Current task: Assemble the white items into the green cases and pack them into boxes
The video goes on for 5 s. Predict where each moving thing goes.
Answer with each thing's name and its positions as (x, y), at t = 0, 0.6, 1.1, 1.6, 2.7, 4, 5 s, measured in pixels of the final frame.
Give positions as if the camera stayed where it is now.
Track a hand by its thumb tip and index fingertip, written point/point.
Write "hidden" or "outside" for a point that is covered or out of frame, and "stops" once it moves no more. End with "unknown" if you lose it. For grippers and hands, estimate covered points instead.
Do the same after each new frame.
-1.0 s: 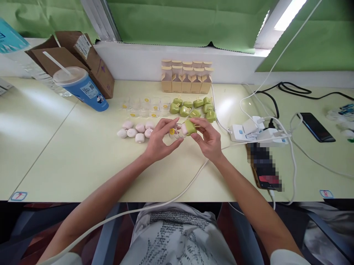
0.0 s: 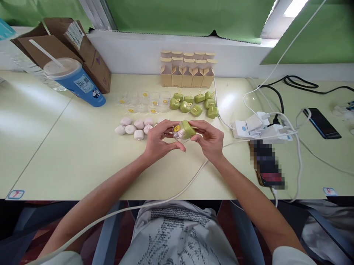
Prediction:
green case cap with loop: (188, 130) (186, 132) (186, 134) (124, 76) (121, 93) stops
clear cover with yellow sticker: (179, 132) (178, 132) (180, 134) (122, 82) (121, 99) stops
green case cap with loop: (196, 110) (196, 110) (196, 110) (196, 110) (196, 110) (196, 116) (194, 122)
white egg-shaped sponge: (158, 128) (158, 128) (158, 128) (158, 128) (158, 128) hidden (188, 123)
left hand: (187, 153)/(181, 125) (185, 151)/(181, 126) (188, 145)/(189, 124) (139, 86)/(123, 74) (124, 88)/(122, 92) (163, 132)/(164, 132) (187, 128)/(192, 122)
right hand: (189, 138)/(187, 124) (192, 129)/(185, 126) (188, 132)/(190, 127) (188, 127)/(185, 131) (182, 136)/(179, 141) (196, 117)/(196, 111) (201, 119)/(194, 112)

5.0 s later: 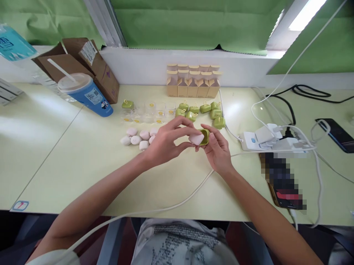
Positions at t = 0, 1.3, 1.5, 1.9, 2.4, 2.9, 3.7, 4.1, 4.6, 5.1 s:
green case cap with loop: (204, 138) (181, 137) (181, 138) (182, 140) (184, 143) (184, 144) (181, 142) (184, 142) (188, 142) (191, 142)
white egg-shaped sponge: (196, 138) (206, 131) (201, 134) (195, 137) (196, 140) (192, 143) (189, 143) (190, 144) (193, 146) (193, 148)
left hand: (195, 141)/(201, 136) (185, 144)/(183, 131) (185, 145)/(183, 132) (187, 147)/(183, 134) (191, 153)/(185, 137) (192, 157)/(189, 136) (190, 152)/(187, 132) (190, 152)/(181, 145) (188, 148)/(187, 143) (189, 149)/(185, 146)
right hand: (210, 133)/(202, 125) (204, 131)/(205, 125) (197, 137)/(199, 126) (198, 139)/(193, 129) (193, 144)/(192, 134) (189, 147)/(191, 139) (192, 151)/(189, 136) (190, 151)/(183, 139) (186, 156)/(186, 143) (185, 153)/(187, 145)

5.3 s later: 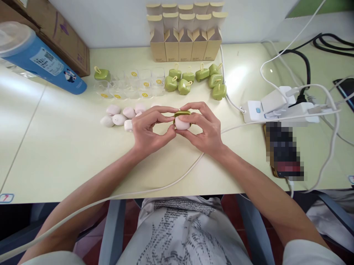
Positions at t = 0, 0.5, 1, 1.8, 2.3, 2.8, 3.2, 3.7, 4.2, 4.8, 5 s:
green case cap with loop: (181, 115) (182, 115) (184, 116) (183, 113) (184, 117) (185, 119) (190, 122) (193, 112) (192, 109) stops
white egg-shaped sponge: (182, 123) (182, 123) (183, 118) (184, 117) (177, 121) (179, 123) (184, 126) (187, 111) (188, 108) (185, 112) (183, 113)
clear cover with yellow sticker: (103, 92) (103, 92) (103, 92) (103, 92) (103, 92) (103, 92) (103, 92) (101, 94) (100, 95) (175, 124) (170, 119)
left hand: (179, 125)/(173, 124) (177, 126)/(173, 125) (177, 123)/(177, 117) (178, 123)/(179, 110) (181, 129)/(182, 114) (181, 129)/(184, 114) (182, 130)/(188, 119) (117, 88)/(121, 80) (102, 97)/(98, 95) (178, 129)/(179, 108) (176, 127)/(177, 104)
right hand: (174, 130)/(177, 121) (175, 130)/(176, 120) (177, 127)/(178, 113) (180, 128)/(181, 107) (181, 128)/(178, 100) (182, 122)/(176, 116) (172, 131)/(175, 119) (188, 110)/(185, 103) (193, 105)/(188, 99) (196, 105)/(191, 95) (192, 110)/(190, 98)

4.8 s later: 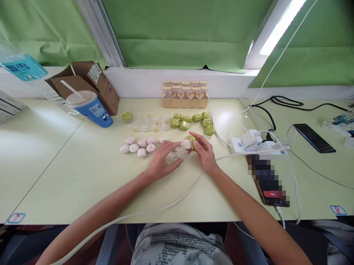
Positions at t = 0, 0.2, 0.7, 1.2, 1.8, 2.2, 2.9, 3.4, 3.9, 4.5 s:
green case cap with loop: (191, 143) (190, 142) (183, 146) (183, 147) (181, 152) (178, 155) (169, 140) (119, 119) (160, 132) (163, 134)
white egg-shaped sponge: (186, 144) (185, 145) (179, 150) (178, 149) (177, 152) hidden hidden hidden hidden hidden
clear cover with yellow sticker: (178, 152) (175, 149) (174, 152) (175, 150) (176, 152) (172, 157) (166, 145) (121, 124) (158, 139) (161, 141)
left hand: (180, 157)/(182, 142) (179, 155)/(180, 138) (181, 157)/(180, 142) (181, 157)/(180, 141) (183, 160)/(182, 144) (185, 161)/(184, 144) (173, 145)/(166, 131) (114, 116)/(119, 111) (165, 145)/(158, 127) (168, 143)/(160, 127)
right hand: (193, 141)/(190, 133) (190, 143)/(189, 135) (183, 150)/(184, 141) (182, 155)/(182, 143) (183, 151)/(186, 151) (180, 153)/(182, 156) (188, 144)/(188, 142) (189, 142)/(189, 144) (188, 144)/(187, 146) (186, 146)/(183, 145)

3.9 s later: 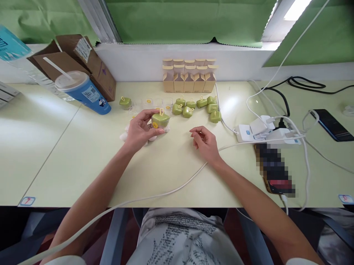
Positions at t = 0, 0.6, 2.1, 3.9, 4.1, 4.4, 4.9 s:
green case cap with loop: (160, 119) (163, 121) (123, 111) stops
clear cover with yellow sticker: (159, 126) (162, 128) (124, 117) stops
green case cap with loop: (188, 112) (188, 112) (188, 112) (188, 112) (188, 112) (187, 112) (189, 128)
white egg-shaped sponge: (165, 128) (165, 128) (165, 128) (165, 128) (168, 129) (173, 130) (176, 130)

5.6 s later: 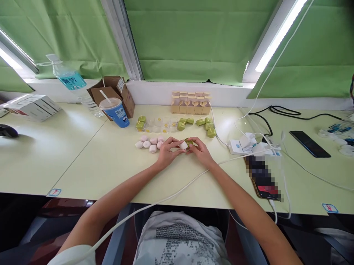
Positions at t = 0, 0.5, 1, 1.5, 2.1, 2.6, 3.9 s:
green case cap with loop: (190, 144) (186, 144) (184, 145) (182, 146) (182, 147) (182, 150) (183, 146)

